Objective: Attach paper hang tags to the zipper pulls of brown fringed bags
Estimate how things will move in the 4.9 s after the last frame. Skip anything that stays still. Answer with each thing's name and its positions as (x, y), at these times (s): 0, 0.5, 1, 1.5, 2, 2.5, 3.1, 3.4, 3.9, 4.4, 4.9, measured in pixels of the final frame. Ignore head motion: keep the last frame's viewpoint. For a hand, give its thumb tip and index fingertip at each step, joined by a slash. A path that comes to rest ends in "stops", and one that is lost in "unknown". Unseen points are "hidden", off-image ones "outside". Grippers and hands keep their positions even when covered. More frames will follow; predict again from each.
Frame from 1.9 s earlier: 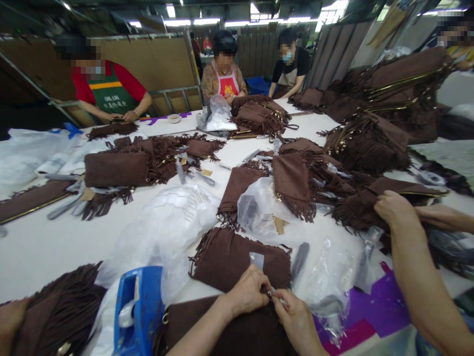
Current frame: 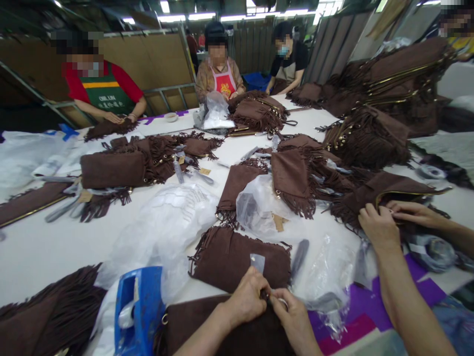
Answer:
left hand: (263, 302)/(271, 301) (259, 308)/(268, 302) (257, 309)/(265, 308) (262, 308)/(268, 319) (260, 322)/(264, 339) (258, 297)/(263, 305) (258, 294)/(264, 296) stops
right hand: (271, 296)/(271, 302) (272, 303)/(266, 307) (271, 309)/(268, 306) (273, 316)/(267, 310) (269, 307)/(259, 312) (291, 313)/(284, 303) (281, 305)/(275, 305) (271, 305)/(267, 307) (271, 296)/(269, 303) (270, 294)/(267, 300) (270, 295)/(264, 297)

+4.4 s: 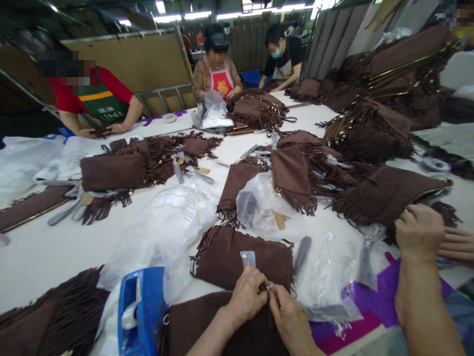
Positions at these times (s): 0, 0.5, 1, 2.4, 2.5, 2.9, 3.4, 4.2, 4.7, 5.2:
left hand: (260, 292)/(269, 292) (260, 291)/(266, 293) (262, 293)/(265, 299) (264, 285)/(265, 293) (262, 286)/(266, 293) (261, 281)/(261, 288) (259, 280)/(263, 280) (263, 283)/(263, 293) (264, 280)/(264, 292) (262, 280)/(262, 288)
right hand: (273, 293)/(270, 298) (272, 293)/(267, 296) (274, 295)/(268, 293) (275, 271)/(275, 265) (285, 253)/(283, 250) (277, 271)/(272, 274) (267, 275)/(267, 284) (265, 274)/(265, 280) stops

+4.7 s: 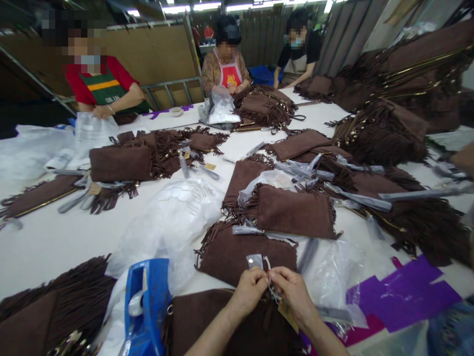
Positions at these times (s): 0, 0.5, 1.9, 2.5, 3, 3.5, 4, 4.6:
brown paper hang tag with string: (288, 315) (288, 314) (272, 300) (271, 295) (272, 303) (264, 293) (238, 278) (256, 280)
left hand: (268, 278)/(268, 289) (266, 277)/(266, 285) (262, 283)/(258, 288) (262, 279)/(258, 286) (264, 275)/(258, 284) (274, 317)/(277, 320) (228, 276)/(233, 265) (252, 287)/(257, 267)
right hand: (270, 272)/(269, 278) (269, 274)/(267, 277) (274, 308)/(277, 297) (274, 298)/(276, 291) (351, 254)/(336, 251) unknown

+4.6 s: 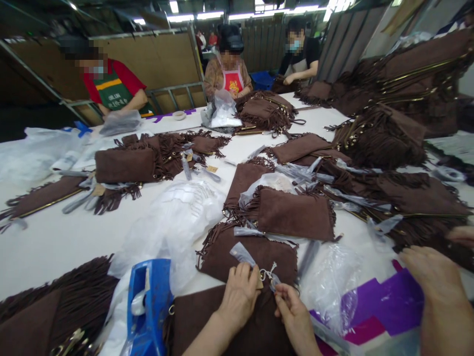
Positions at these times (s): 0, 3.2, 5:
brown fringed bag: (231, 321) (130, 162) (130, 162)
brown fringed bag: (295, 214) (304, 225) (258, 306)
left hand: (253, 287)/(257, 267) (281, 234)/(271, 231) (257, 314)/(254, 316)
right hand: (276, 293)/(274, 289) (352, 230)/(338, 234) (279, 300)/(273, 299)

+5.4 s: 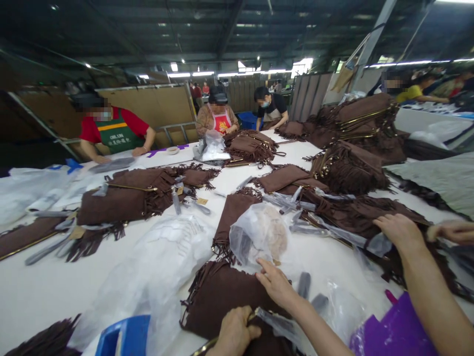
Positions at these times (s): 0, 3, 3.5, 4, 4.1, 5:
brown fringed bag: (256, 344) outside outside outside outside outside
brown paper hang tag with string: hidden hidden outside outside (276, 350) hidden
left hand: (256, 333)/(253, 329) (275, 331)/(280, 325) outside outside (264, 344)/(265, 349) (270, 335)/(264, 325)

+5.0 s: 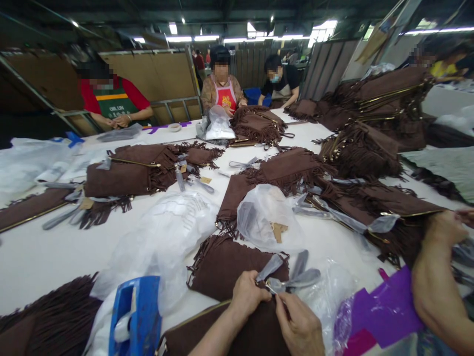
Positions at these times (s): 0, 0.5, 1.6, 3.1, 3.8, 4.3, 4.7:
brown fringed bag: (230, 331) (229, 336) (228, 338) stops
left hand: (268, 298)/(263, 290) (268, 296)/(262, 291) (265, 298)/(262, 292) (266, 302)/(265, 297) (270, 297)/(259, 302) (273, 290)/(265, 296) (265, 282)/(261, 293)
right hand: (282, 300)/(275, 299) (282, 300)/(277, 300) (277, 295)/(271, 295) (276, 297)/(269, 296) (279, 312)/(272, 304) (279, 309)/(271, 302) (270, 292)/(269, 300)

